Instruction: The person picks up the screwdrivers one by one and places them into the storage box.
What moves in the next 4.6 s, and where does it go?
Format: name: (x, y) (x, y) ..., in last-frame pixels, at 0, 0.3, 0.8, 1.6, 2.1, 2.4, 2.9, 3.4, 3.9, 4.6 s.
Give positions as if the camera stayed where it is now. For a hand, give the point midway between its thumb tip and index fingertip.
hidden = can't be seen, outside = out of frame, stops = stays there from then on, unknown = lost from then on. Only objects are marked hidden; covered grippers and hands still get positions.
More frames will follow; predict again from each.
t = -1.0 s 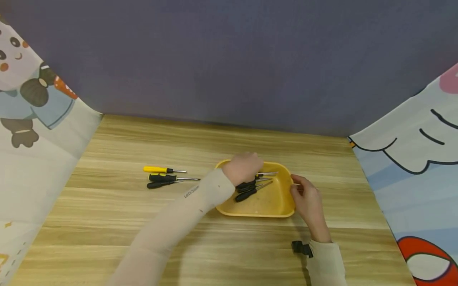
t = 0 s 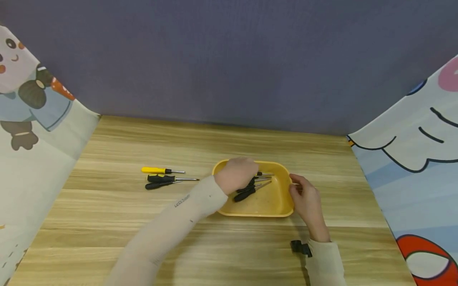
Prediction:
large black screwdriver with yellow spots: (172, 179) (172, 179) (172, 179) (172, 179) (172, 179) (172, 179) (172, 180) (171, 181) (175, 175) (230, 171)
left hand: (248, 178) (233, 179) (197, 185) (159, 180) (160, 179) (159, 179) (159, 180) (161, 182) (166, 179) (220, 175)

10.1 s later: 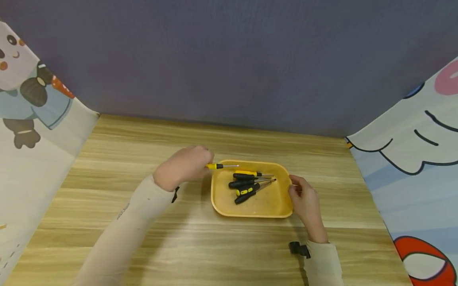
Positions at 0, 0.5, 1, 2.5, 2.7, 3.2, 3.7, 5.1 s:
yellow-handled screwdriver: (215, 166) (251, 173) (256, 176) (251, 179) stops
left hand: (208, 170) (244, 176) (252, 177) (200, 178) (189, 181) (168, 185) (161, 188) (166, 186)

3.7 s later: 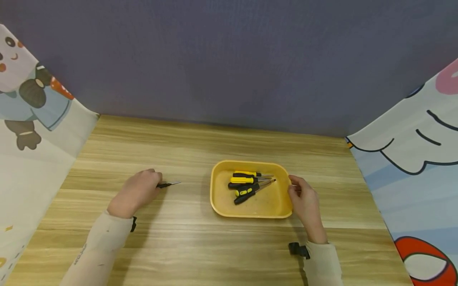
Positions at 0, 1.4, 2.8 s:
slim black screwdriver: (162, 186) (166, 182) (261, 178)
left hand: (159, 189) (164, 187) (255, 180)

